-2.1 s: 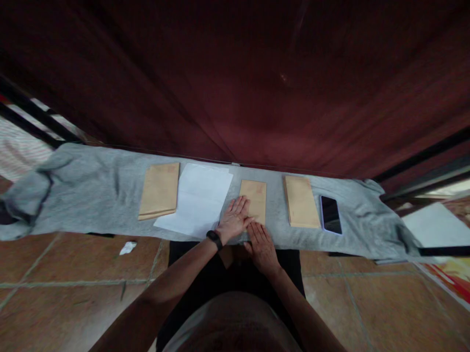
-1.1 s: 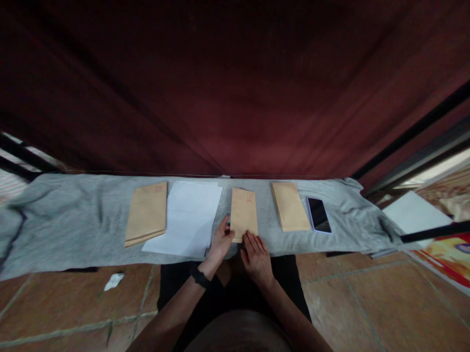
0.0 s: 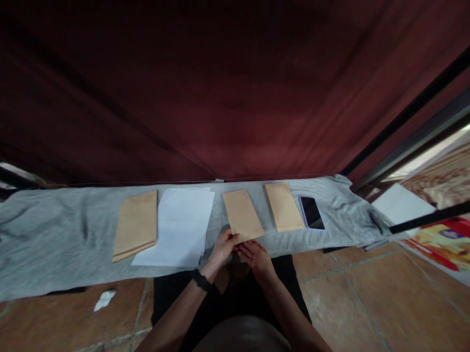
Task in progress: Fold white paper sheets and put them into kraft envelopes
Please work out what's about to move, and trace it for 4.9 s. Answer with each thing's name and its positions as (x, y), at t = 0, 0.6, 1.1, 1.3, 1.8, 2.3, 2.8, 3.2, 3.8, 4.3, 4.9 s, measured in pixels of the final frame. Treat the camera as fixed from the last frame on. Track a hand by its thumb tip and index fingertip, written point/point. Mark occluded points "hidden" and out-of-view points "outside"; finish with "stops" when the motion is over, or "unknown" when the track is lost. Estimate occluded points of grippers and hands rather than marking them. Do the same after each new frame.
left hand: (242, 235)/(240, 235) (241, 237)/(235, 239) (237, 222)/(241, 218) (243, 211)/(243, 199) (248, 211)/(251, 202) (252, 223)/(255, 212) (252, 237)/(257, 226) (253, 249)/(258, 234) (250, 267)/(253, 246) stops
right hand: (248, 242)/(247, 242) (254, 250)/(249, 238) (252, 255)/(245, 240) (252, 254)/(245, 241) (252, 254)/(245, 240) (252, 253)/(246, 240) (254, 255)/(247, 244) (257, 254)/(252, 249) (251, 245)/(244, 231) (248, 219)/(245, 206) (251, 243)/(244, 229)

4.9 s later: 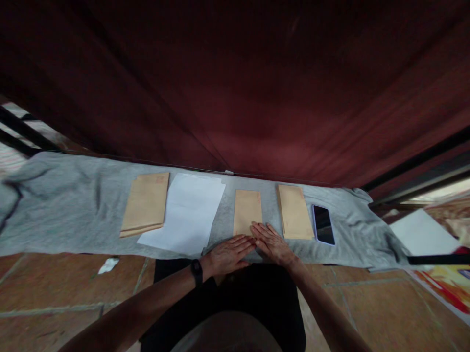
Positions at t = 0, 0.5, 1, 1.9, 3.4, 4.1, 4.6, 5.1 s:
left hand: (248, 266)/(255, 247) (247, 263)/(254, 247) (247, 260)/(253, 246) (240, 257)/(246, 245) (260, 212)/(261, 199) (258, 228)/(263, 218) (256, 234)/(263, 225) (249, 245)/(252, 229)
right hand: (256, 243)/(250, 228) (245, 210)/(243, 197) (238, 226)/(232, 214) (250, 255)/(252, 235) (248, 260)/(247, 241) (249, 260)/(247, 243) (253, 263)/(247, 247) (262, 258)/(260, 242)

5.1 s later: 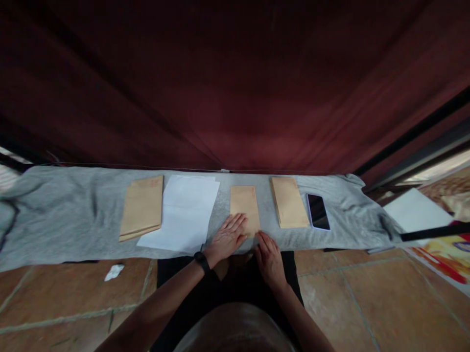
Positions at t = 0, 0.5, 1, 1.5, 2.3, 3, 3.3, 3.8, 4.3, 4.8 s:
left hand: (246, 238)/(248, 222) (241, 237)/(244, 227) (240, 236)/(245, 228) (238, 237)/(246, 229) (238, 237)/(245, 226) (239, 237)/(245, 227) (238, 237)/(246, 227) (238, 239)/(245, 229) (238, 247)/(243, 238) (239, 252)/(244, 234)
right hand: (259, 249)/(256, 234) (261, 240)/(258, 230) (262, 241)/(259, 230) (249, 223)/(247, 210) (248, 215)/(249, 200) (240, 199)/(237, 189) (235, 202)/(231, 192) (235, 217)/(228, 207) (239, 232)/(231, 222) (239, 252)/(241, 231)

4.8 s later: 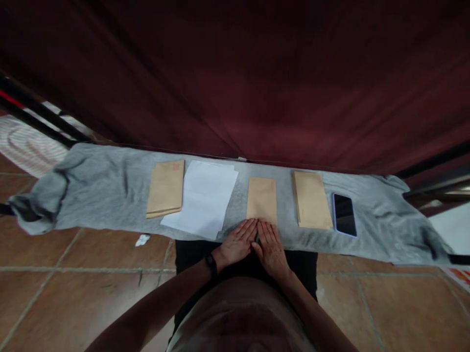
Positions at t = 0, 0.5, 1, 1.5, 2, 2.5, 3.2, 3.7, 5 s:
kraft envelope: (262, 201) (262, 201) (262, 201) (262, 201) (262, 201) (262, 201) (314, 193) (311, 199) (312, 199)
left hand: (253, 244)/(259, 227) (253, 246)/(256, 227) (249, 246)/(251, 226) (256, 244)/(259, 225) (249, 241)/(250, 223) (248, 232)/(252, 223) stops
right hand: (253, 244)/(258, 225) (261, 247)/(264, 227) (268, 248)/(271, 229) (262, 247)/(264, 228) (277, 240)/(277, 225) (275, 223)/(273, 221) (332, 216)/(328, 214) (331, 219)/(330, 220) (328, 222)/(331, 223)

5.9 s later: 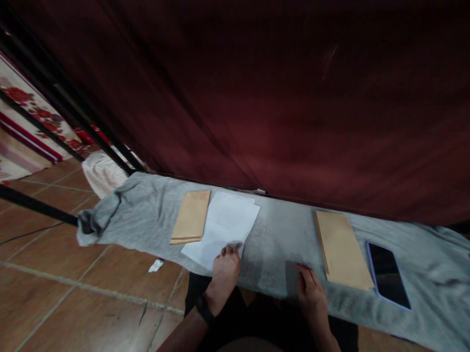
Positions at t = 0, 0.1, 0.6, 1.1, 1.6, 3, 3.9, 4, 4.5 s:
white paper sheet: (224, 233) (224, 232) (270, 248) (280, 250) (280, 243) stops
left hand: (232, 256)/(235, 252) (233, 254)/(237, 251) (292, 290)/(296, 279) (257, 259)/(260, 247) (278, 256)/(282, 237) (271, 288)/(283, 273) (273, 266)/(280, 247) (271, 264)/(276, 245) (264, 265)/(262, 244)
right hand: (300, 278)/(295, 267) (300, 278)/(295, 268) (294, 262)/(293, 257) (306, 253)/(305, 244) (276, 252)/(277, 236) (292, 276)/(295, 256) (274, 261)/(277, 245) (277, 263)/(281, 246) (294, 272)/(302, 254)

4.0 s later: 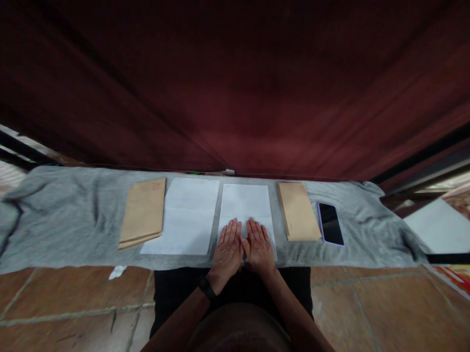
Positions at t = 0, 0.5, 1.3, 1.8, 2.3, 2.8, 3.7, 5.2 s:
left hand: (238, 242)/(242, 224) (232, 244)/(228, 225) (240, 212)/(237, 198) (241, 201)/(239, 189) (244, 198)/(241, 188) (243, 199)/(235, 187) (239, 253)/(241, 233) (219, 239)/(220, 245)
right hand: (244, 240)/(247, 223) (260, 243)/(266, 226) (250, 212)/(254, 200) (249, 199)/(250, 189) (247, 194)/(250, 185) (258, 197)/(266, 187) (259, 256)/(260, 236) (271, 235)/(268, 238)

